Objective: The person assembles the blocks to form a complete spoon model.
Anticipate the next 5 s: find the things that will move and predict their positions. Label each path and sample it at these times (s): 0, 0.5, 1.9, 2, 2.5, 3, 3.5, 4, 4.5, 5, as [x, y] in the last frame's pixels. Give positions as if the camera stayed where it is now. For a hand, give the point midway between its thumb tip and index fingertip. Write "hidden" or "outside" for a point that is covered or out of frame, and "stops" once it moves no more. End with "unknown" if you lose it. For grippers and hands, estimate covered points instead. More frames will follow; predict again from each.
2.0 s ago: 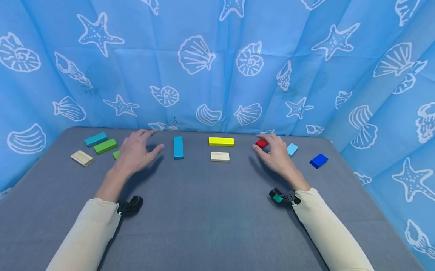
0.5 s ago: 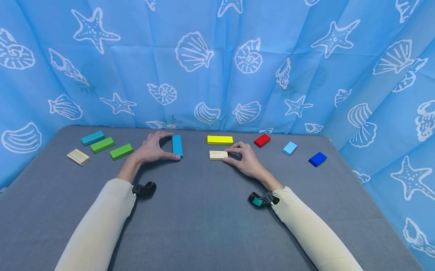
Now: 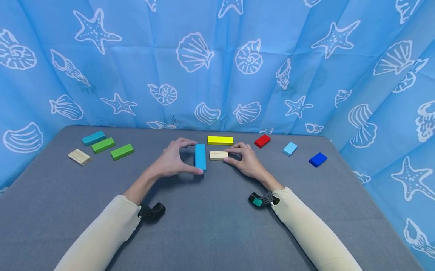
long teal block: [200, 157] [213, 174] [215, 180] stops
short natural wood block: [219, 155] [219, 155] [219, 155] [219, 155] [219, 155] [218, 156] [215, 161] stops
left hand: [204, 157] [217, 173] [218, 179] stops

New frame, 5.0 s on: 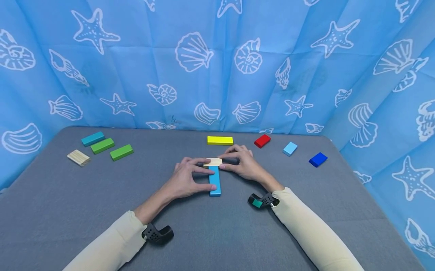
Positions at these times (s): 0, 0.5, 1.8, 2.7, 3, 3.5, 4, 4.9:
right hand: [223, 162] [224, 163] [259, 149] [324, 151] [323, 155] [322, 158] [322, 157] [323, 153]

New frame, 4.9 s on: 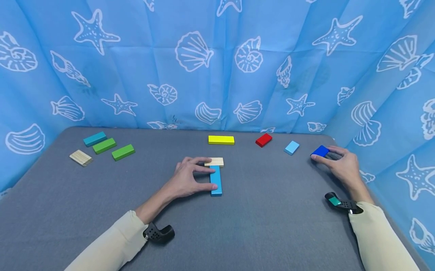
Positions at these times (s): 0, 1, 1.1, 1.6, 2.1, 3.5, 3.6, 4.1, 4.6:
dark blue block: [320, 152] [281, 150] [276, 153] [256, 167] [240, 185] [220, 208] stops
right hand: [326, 152] [286, 151] [281, 153] [260, 167] [242, 185] [221, 207] stops

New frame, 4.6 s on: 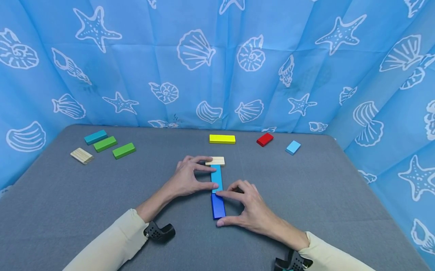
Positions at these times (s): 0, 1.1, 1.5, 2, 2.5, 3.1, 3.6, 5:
right hand: [221, 208] [239, 182] [267, 157] [292, 148] [297, 147] [296, 149] stops

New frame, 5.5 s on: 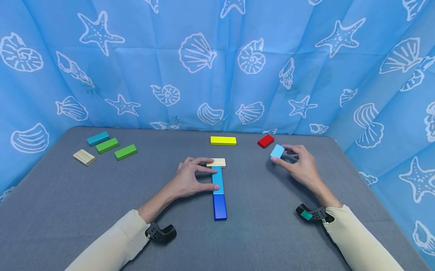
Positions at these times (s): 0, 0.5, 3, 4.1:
short light blue block: [277, 151] [259, 159] [222, 232] [222, 233]
right hand: [282, 153] [264, 161] [224, 233] [222, 232]

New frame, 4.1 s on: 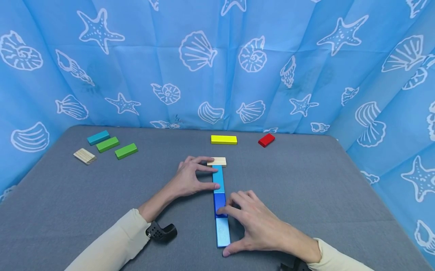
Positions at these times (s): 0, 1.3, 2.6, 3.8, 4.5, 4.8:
long yellow block: [224, 139] [224, 139] [224, 140] [224, 142] [216, 151] [215, 153]
right hand: [222, 232] [242, 155] [237, 141] [238, 143] [232, 150] [231, 152]

